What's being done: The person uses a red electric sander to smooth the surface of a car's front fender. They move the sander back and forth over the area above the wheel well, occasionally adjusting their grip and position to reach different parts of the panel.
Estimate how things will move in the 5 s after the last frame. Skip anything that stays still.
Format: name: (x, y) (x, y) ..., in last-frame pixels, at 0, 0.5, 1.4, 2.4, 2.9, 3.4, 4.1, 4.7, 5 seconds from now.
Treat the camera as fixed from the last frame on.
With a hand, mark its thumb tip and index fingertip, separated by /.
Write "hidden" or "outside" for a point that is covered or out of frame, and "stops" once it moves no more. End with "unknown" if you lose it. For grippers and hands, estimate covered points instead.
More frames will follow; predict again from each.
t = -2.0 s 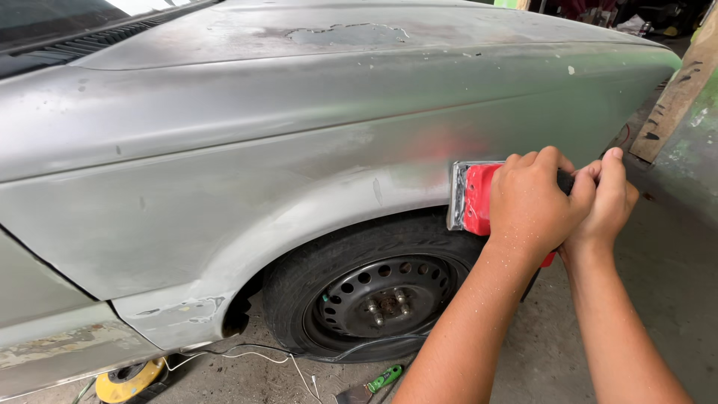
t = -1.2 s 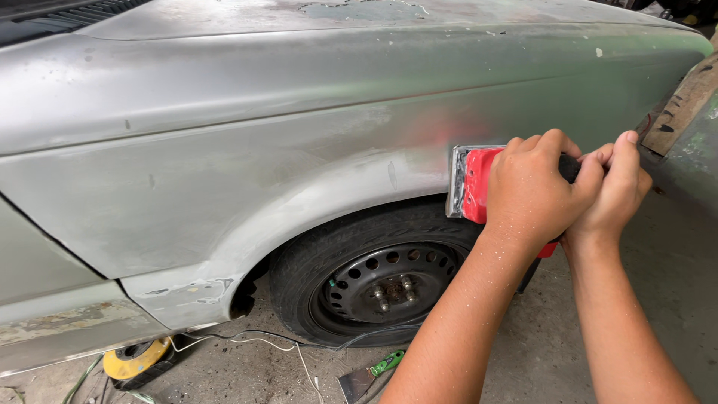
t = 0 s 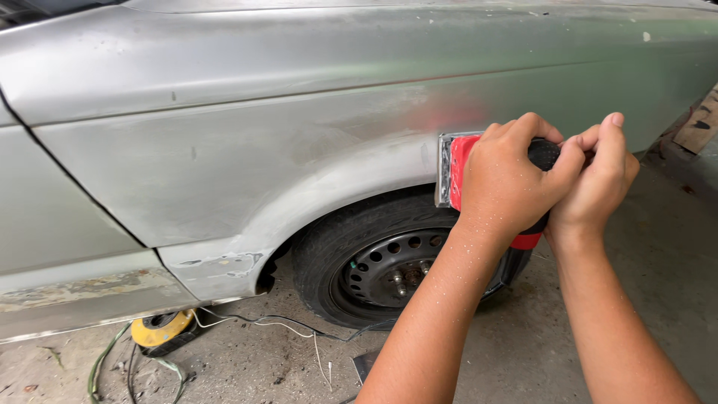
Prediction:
red electric sander: (473, 175) (487, 174) (522, 173) (556, 174) (470, 173) (408, 176) (554, 182) (438, 158) (476, 153)
left hand: (569, 148)/(556, 152) (592, 149)/(576, 154) (635, 157)/(620, 156) (680, 160)/(657, 161) (556, 183)/(554, 152) (470, 193)/(462, 168) (680, 182)/(663, 175) (415, 159)/(406, 167) (456, 149)/(450, 170)
right hand: (612, 121)/(576, 167) (631, 123)/(596, 169) (678, 124)/(645, 172) (696, 139)/(679, 181) unknown

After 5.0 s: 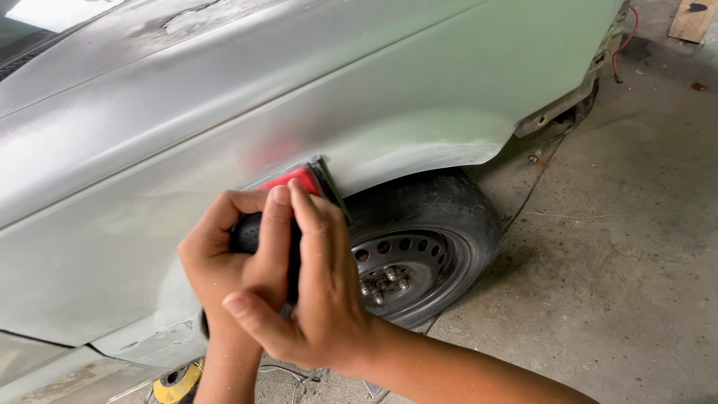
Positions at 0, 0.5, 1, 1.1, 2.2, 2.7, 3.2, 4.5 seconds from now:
red electric sander: (283, 200) (406, 156) (376, 173) (387, 167) (426, 153) (349, 179) (360, 167) (415, 162)
left hand: (279, 192)/(284, 215) (423, 142)/(421, 170) (370, 168)/(368, 199) (391, 163)/(388, 189) (494, 139)/(476, 157) (348, 165)/(354, 181) (371, 155)/(371, 168) (469, 157)/(464, 172)
right hand: (238, 301)/(296, 191) (412, 222)/(444, 134) (360, 259)/(397, 160) (378, 251)/(415, 156) (462, 219)/(484, 132) (321, 262)/(367, 158) (346, 254)/(378, 153) (446, 240)/(461, 156)

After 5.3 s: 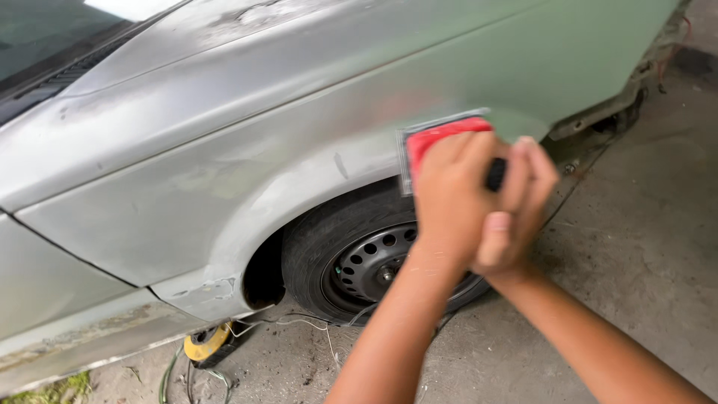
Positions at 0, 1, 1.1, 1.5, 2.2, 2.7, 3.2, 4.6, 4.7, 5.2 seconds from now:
red electric sander: (449, 151) (414, 168) (416, 166) (492, 146) (458, 148) (460, 146) (374, 170) (498, 145) (478, 152) (463, 160)
left hand: (514, 157)/(506, 157) (504, 141)/(493, 148) (502, 143)/(490, 150) (601, 97)/(584, 107) (563, 100)/(557, 111) (573, 99)/(563, 107) (444, 148)/(441, 147) (514, 244)/(481, 201) (484, 238)/(472, 207) (503, 220)/(522, 224)
right hand: (491, 219)/(514, 146) (467, 187)/(492, 129) (476, 187)/(499, 127) (604, 124)/(577, 129) (526, 136)/(519, 133) (506, 148)/(506, 119) (428, 185)/(447, 127) (540, 94)/(539, 92) (509, 104)/(515, 100) (488, 122)/(493, 118)

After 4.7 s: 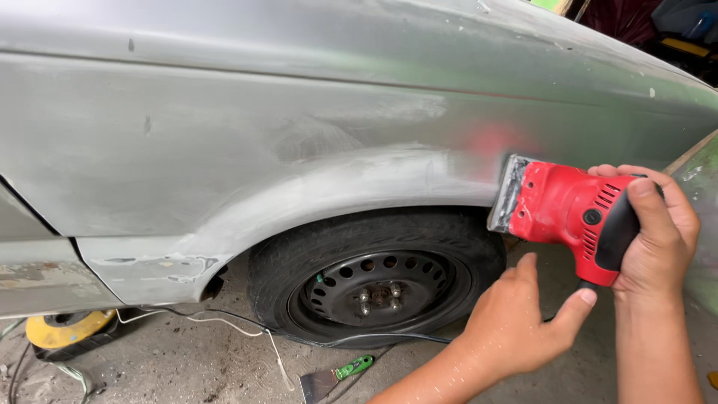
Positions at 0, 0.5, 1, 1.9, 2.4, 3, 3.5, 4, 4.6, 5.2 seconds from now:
red electric sander: (567, 209) (553, 211) (569, 214) (573, 211) (555, 215) (567, 211) (557, 211) (562, 211) (548, 221) (552, 212)
left hand: (588, 297)/(528, 256) (593, 282)/(585, 289) (595, 289)/(584, 292) (599, 271)/(586, 280) (593, 249)/(558, 281) (605, 262)/(613, 271) (575, 228)/(593, 271) (554, 233)/(590, 260) (594, 276)/(567, 285) (547, 288)/(538, 263)
right hand: (635, 180)/(624, 176) (607, 188)/(606, 185) (640, 190)/(635, 197) (655, 187)/(649, 193) (631, 200)/(628, 200) (647, 191)/(639, 193) (609, 190)/(606, 190) (604, 196)/(615, 194) (576, 209)/(597, 202) (586, 193)/(610, 185)

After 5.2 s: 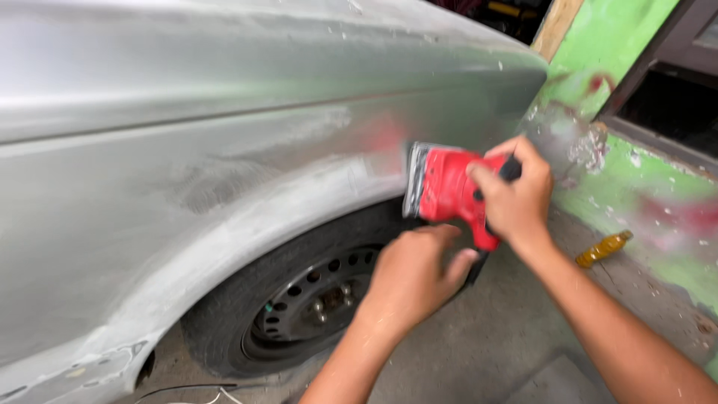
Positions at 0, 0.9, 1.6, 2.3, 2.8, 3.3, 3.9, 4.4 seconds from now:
red electric sander: (455, 186) (468, 176) (464, 179) (461, 182) (465, 174) (464, 181) (471, 182) (462, 181)
left hand: (471, 255)/(459, 235) (372, 199)/(372, 212) (369, 200)/(369, 213) (365, 194)/(364, 211) (363, 192)/(365, 211) (362, 190)/(366, 213) (336, 181)/(340, 206) (333, 185)/(334, 220)
right hand: (476, 165)/(490, 155) (485, 153)/(498, 146) (484, 152)/(495, 146) (481, 157)/(489, 151) (482, 149)/(493, 142) (476, 160)/(486, 147) (487, 157)/(495, 148) (484, 152)/(492, 148)

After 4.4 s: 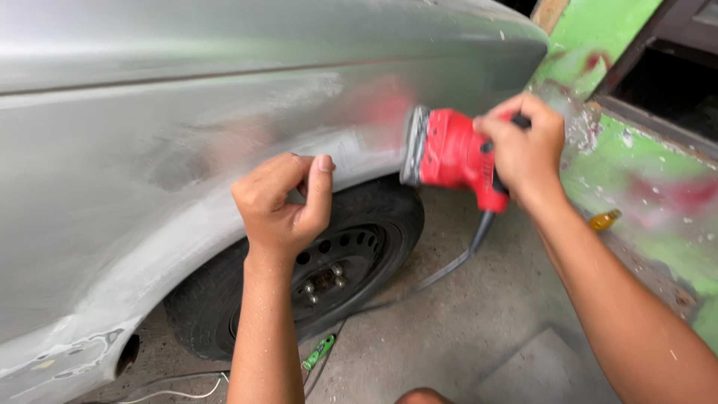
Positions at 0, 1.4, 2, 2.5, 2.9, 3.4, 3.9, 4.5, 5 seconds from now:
left hand: (319, 154)/(321, 194) (298, 147)/(324, 180) (296, 151)/(325, 179) (295, 150)/(323, 178) (297, 150)/(324, 179) (294, 155)/(321, 178) (284, 151)/(317, 175) (294, 150)/(322, 179) (271, 148)/(309, 169)
right hand: (480, 118)/(489, 114) (480, 107)/(490, 100) (473, 126)/(483, 117) (471, 137)/(481, 128) (481, 113)/(492, 105) (467, 127)/(477, 112) (474, 137)/(483, 128) (477, 124)/(485, 113) (487, 129)/(496, 121)

